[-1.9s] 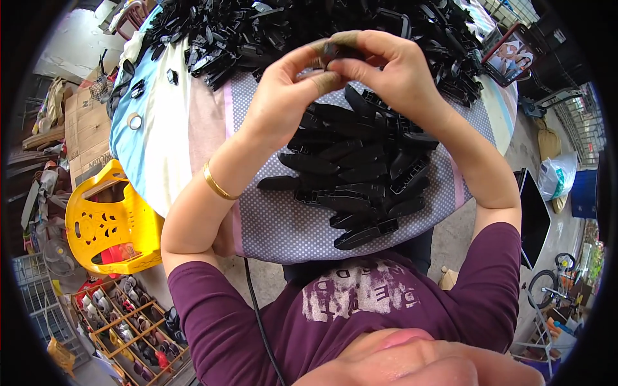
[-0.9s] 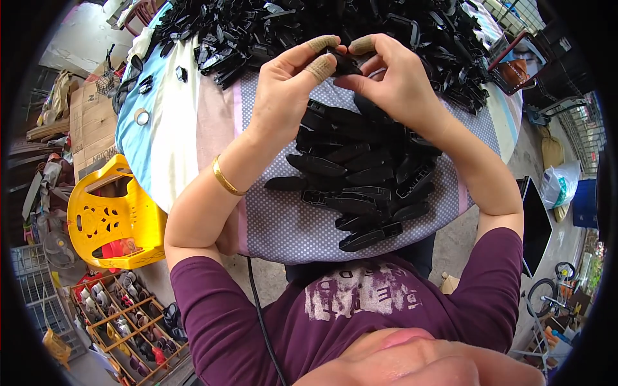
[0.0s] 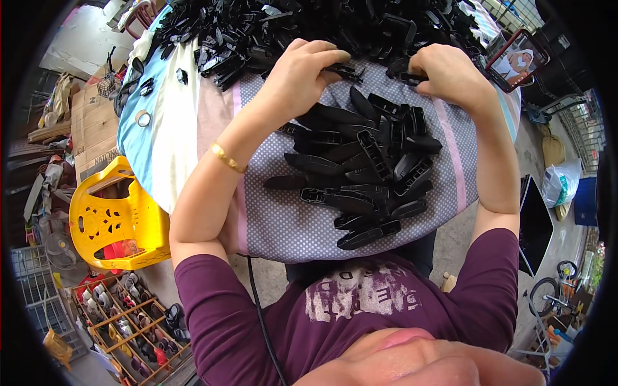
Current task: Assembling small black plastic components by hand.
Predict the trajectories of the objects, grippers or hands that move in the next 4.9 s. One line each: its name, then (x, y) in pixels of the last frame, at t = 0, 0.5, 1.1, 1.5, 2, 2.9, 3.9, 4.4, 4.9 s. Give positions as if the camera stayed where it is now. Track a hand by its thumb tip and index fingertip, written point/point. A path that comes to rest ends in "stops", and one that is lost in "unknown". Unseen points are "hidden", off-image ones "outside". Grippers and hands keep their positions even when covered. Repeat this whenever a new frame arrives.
black plastic hair clip: (343, 70) (335, 55) (337, 50) (346, 58) (348, 72) (347, 117) stops
black plastic clip part: (411, 77) (358, 41) hidden hidden hidden hidden hidden hidden hidden
black plastic hair clip: hidden hidden hidden hidden hidden (329, 61) (349, 51) (354, 57) (336, 137)
left hand: (333, 77)/(347, 57) (347, 75)/(344, 50) (334, 61)/(328, 36) (340, 57)/(337, 32) (340, 69)/(346, 45) (322, 61)/(331, 52) (347, 58)/(344, 37) (342, 53)/(350, 36) (388, 122)/(395, 97)
right hand: (425, 86)/(418, 69) (360, 56)/(351, 33) (354, 65)/(349, 45) (345, 63)/(350, 51) (344, 90)/(342, 72) (393, 35)/(396, 16) (360, 54)/(352, 46) (346, 80)/(343, 65) (422, 61)/(417, 44)

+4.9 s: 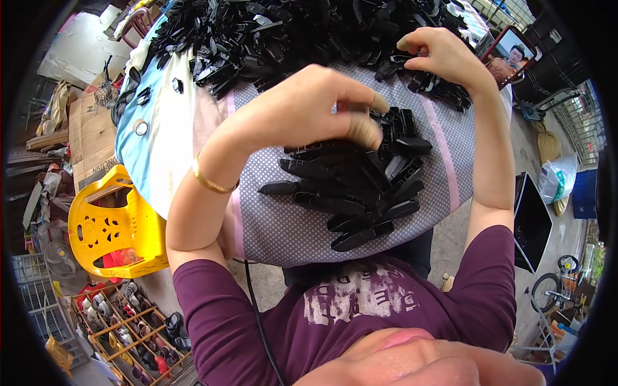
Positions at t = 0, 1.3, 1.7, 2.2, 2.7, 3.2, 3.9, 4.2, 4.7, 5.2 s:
black plastic hair clip: hidden (342, 52) (342, 53) (376, 104) (401, 152) stops
black plastic hair clip: hidden hidden hidden hidden (396, 70) (329, 52) (342, 45) (341, 46) (346, 51) (385, 139)
left hand: (376, 125)/(382, 100) (332, 58)/(331, 39) (330, 49)/(334, 33) (360, 87)/(370, 60) (390, 81)/(384, 66) (344, 61)/(339, 40) (335, 52)/(336, 32) (334, 46)/(337, 29) (338, 49)/(347, 34) (378, 65)/(374, 47)
right hand: (410, 63)/(405, 46) (347, 69)/(345, 51) (337, 73)/(342, 52) (400, 80)/(387, 53) (413, 83)/(405, 66) (371, 42)/(370, 20) (356, 49)/(346, 45) (349, 55)/(349, 42) (355, 71)/(348, 59) (399, 85)/(400, 69)

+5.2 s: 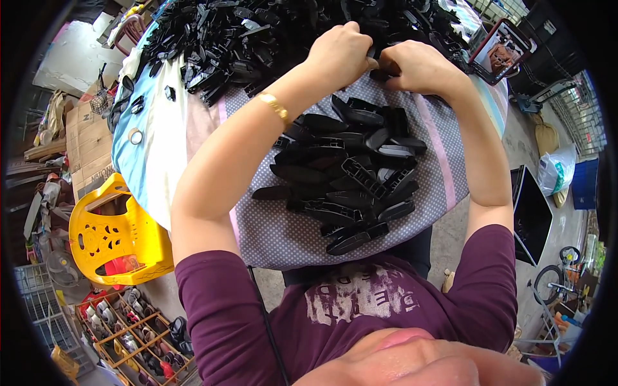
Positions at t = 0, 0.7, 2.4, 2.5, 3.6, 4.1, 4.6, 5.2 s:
black plastic hair clip: (383, 68) (353, 40) (338, 51) (337, 51) (343, 126) stops
black plastic clip part: hidden hidden hidden hidden (361, 41) (334, 47) hidden hidden
left hand: (371, 64)/(366, 46) (329, 41)/(330, 32) (323, 40)/(331, 29) (322, 39)/(331, 30) (336, 79)/(331, 56) (324, 63)/(318, 32) (315, 50)/(314, 25) (322, 55)/(324, 25)
right hand: (392, 84)/(393, 68) (375, 33)/(369, 11) (333, 71)/(330, 67) (332, 72)/(330, 68) (361, 60)/(351, 38) (345, 49)/(332, 47) (331, 55)/(326, 58) (329, 83)/(325, 66)

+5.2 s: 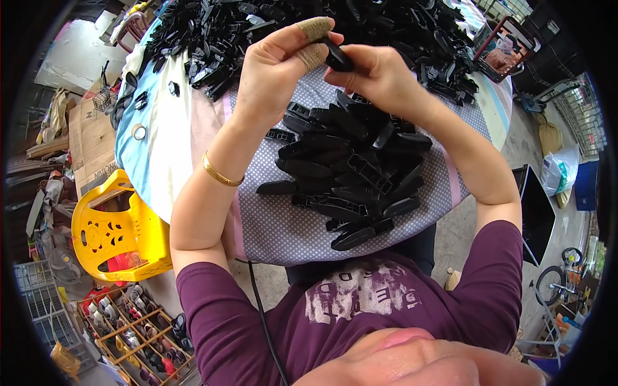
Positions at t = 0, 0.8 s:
black plastic hair clip: (336, 56) (337, 127)
left hand: (324, 50)/(326, 21) (355, 93)/(357, 66)
right hand: (331, 79)/(327, 62) (396, 63)/(393, 54)

